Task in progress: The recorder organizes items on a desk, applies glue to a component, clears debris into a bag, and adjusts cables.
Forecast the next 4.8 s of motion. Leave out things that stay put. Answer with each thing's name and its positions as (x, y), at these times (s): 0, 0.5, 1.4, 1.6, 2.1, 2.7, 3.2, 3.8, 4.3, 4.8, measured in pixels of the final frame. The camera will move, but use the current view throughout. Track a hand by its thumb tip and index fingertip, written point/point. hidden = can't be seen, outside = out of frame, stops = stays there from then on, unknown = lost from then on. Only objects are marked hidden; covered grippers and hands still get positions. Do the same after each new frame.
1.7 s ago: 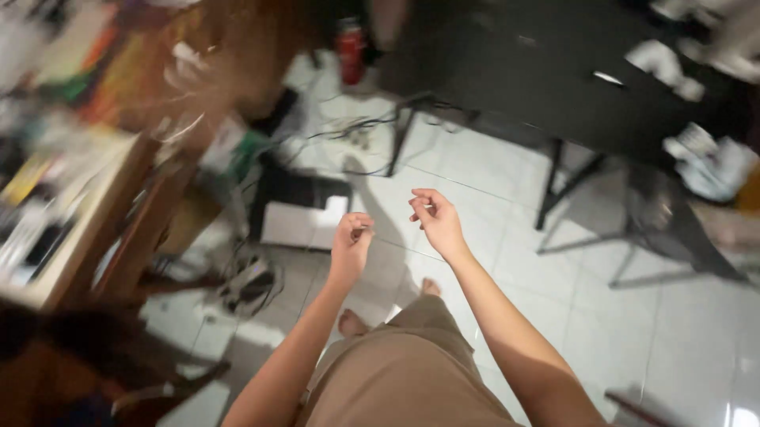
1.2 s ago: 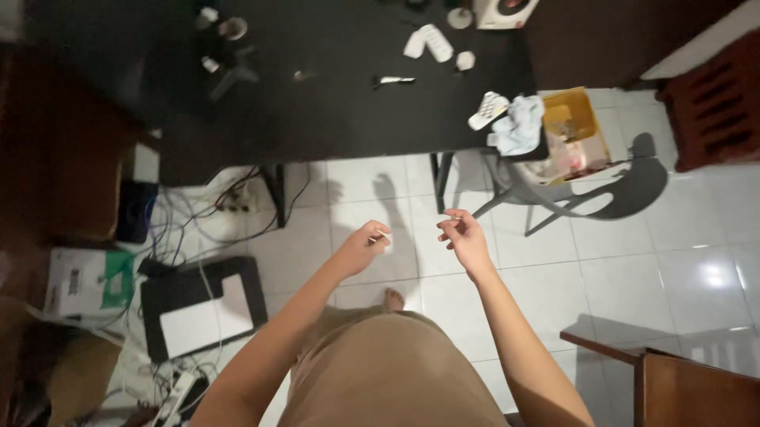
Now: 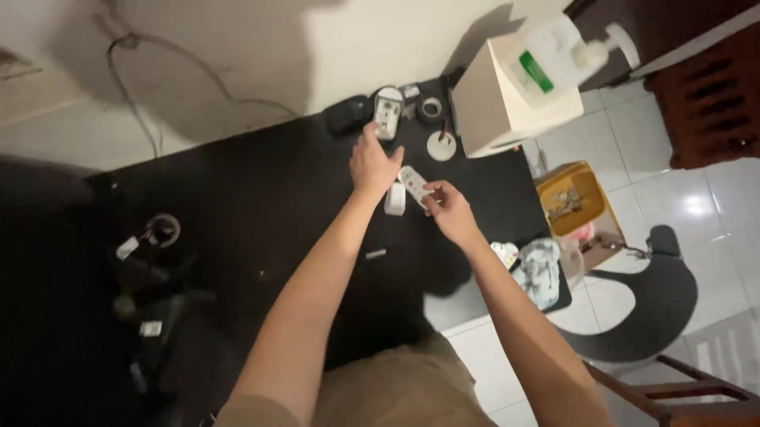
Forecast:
white and clear computer mouse: (387, 113) (386, 108) (361, 187) (364, 190) (348, 245) outside outside outside outside outside
left hand: (402, 149)/(375, 124) (399, 128)/(370, 98) (354, 210)/(328, 167) (352, 212)/(326, 170) (324, 242)/(322, 223) outside outside outside outside outside
right hand: (425, 199)/(425, 189) (424, 180)/(425, 170) (382, 182)/(380, 169) (386, 189)/(387, 174) (359, 268)/(361, 240) outside outside outside outside outside

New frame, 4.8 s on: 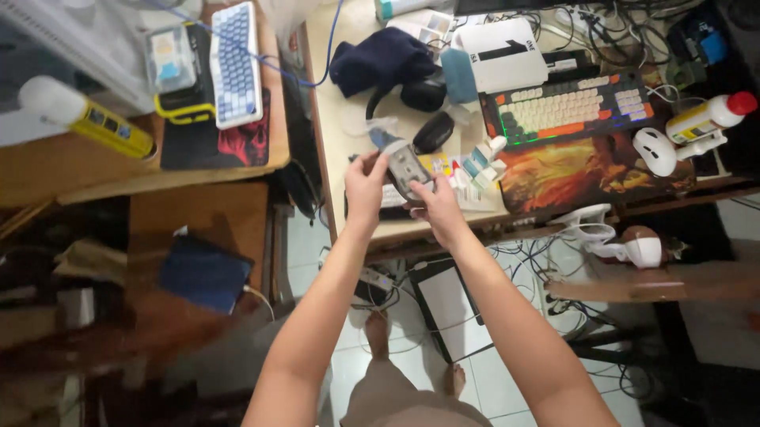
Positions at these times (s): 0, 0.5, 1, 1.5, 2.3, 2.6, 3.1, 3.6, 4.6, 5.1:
white and clear computer mouse: (407, 170) (407, 105) (401, 112) (403, 111) hidden hidden hidden hidden hidden hidden
left hand: (384, 157)/(381, 152) (385, 119)/(377, 113) (374, 136)/(371, 129) (422, 197)/(422, 189) outside outside outside outside outside outside
right hand: (415, 184)/(419, 174) (411, 113)/(417, 119) (409, 116)/(419, 113) (439, 176)/(444, 161) outside outside outside outside outside outside

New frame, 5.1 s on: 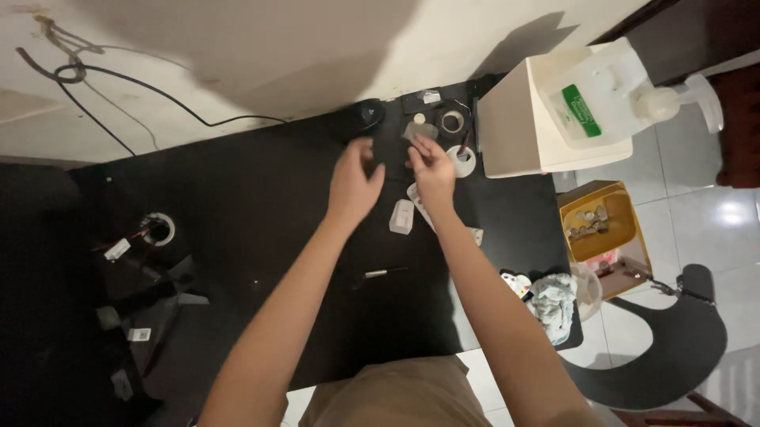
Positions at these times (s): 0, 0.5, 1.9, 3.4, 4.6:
black computer mouse: (356, 119) (359, 114) (295, 135) stops
clear plastic wrapper: (419, 132) (431, 147) (371, 164) (337, 158) (362, 140)
black tape roll: (451, 122) (451, 122) (443, 135) (414, 155) (414, 155)
left hand: (383, 168)/(370, 141) (364, 136)/(363, 103) (360, 154)/(362, 156) (331, 141)/(337, 135) (375, 129)/(380, 137)
right hand: (410, 151)/(415, 133) (427, 172)/(429, 166) (427, 148)/(436, 129) (385, 96)/(401, 97) (375, 138)/(378, 138)

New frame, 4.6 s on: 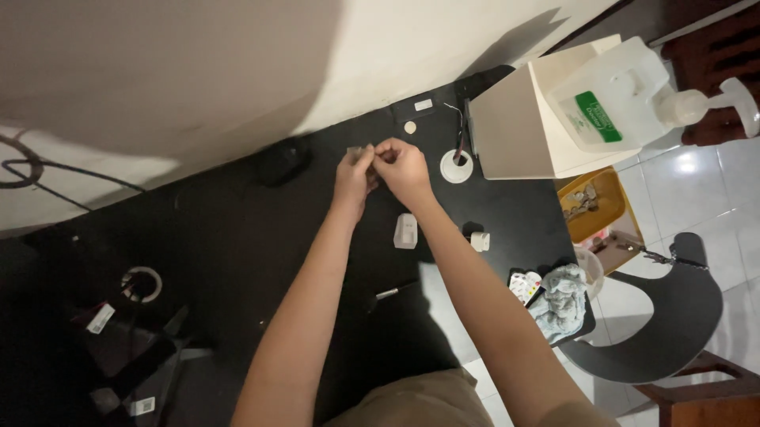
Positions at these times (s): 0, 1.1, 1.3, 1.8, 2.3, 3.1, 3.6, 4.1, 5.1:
white twist tie: (455, 111) (430, 121) (397, 149) (387, 160) (377, 163) (470, 214) (567, 258) (581, 233) (389, 267)
small coin: (410, 127) (410, 127) (410, 127) (410, 127) (405, 126) (502, 237) hidden hidden hidden
left hand: (370, 146)/(376, 153) (376, 158)/(380, 163) (378, 152)/(390, 165) (382, 175)/(385, 183) (370, 175)/(373, 184) (456, 224)/(456, 232) (550, 265)/(543, 274) (565, 243)/(559, 252) (386, 282)/(394, 286)
right hand: (371, 155)/(374, 155) (432, 124)/(433, 114) (403, 141)/(400, 140) (390, 157)/(387, 156) (406, 128)/(414, 121) (498, 239)/(497, 232) (616, 278)/(613, 273) (605, 243)/(604, 235) (474, 251)/(475, 232)

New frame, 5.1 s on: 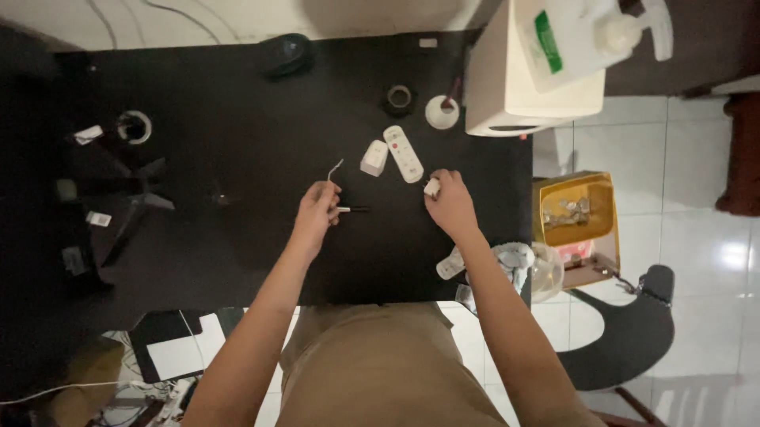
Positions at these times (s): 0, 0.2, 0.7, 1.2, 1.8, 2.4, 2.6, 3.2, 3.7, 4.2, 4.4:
white twist tie: (335, 168) (330, 175) (306, 188) (269, 201) (286, 177) (174, 334) outside outside outside outside outside
small white plug adapter: (432, 187) (420, 174) (397, 182) hidden hidden hidden hidden hidden hidden hidden outside
white charger block: (374, 158) (374, 158) (374, 158) (373, 154) (312, 237) (227, 378) outside outside outside outside outside
left hand: (331, 185)/(337, 194) (326, 191)/(334, 199) (301, 202)/(311, 211) (265, 215)/(274, 225) (286, 191)/(299, 198) (189, 341)/(203, 334) outside/(171, 417) outside outside outside outside
right hand: (428, 194)/(434, 175) (414, 184)/(415, 162) (378, 185)/(386, 179) (358, 161)/(389, 155) (302, 258)/(320, 240) (229, 399)/(228, 376) outside outside outside outside outside

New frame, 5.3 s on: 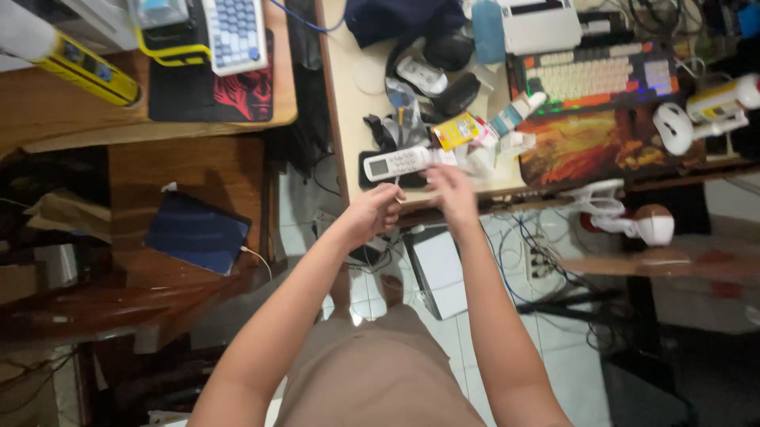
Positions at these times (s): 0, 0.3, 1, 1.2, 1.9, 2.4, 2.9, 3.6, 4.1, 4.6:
white twist tie: (398, 185) (419, 203) hidden hidden hidden hidden hidden hidden hidden hidden
left hand: (396, 189)/(398, 200) (412, 212)/(412, 223) (363, 223)/(365, 236) (340, 256)/(345, 265) outside outside outside outside outside outside
right hand: (433, 174)/(430, 166) (426, 191)/(418, 196) (411, 211)/(415, 217) (399, 210)/(402, 216) outside outside outside outside outside outside

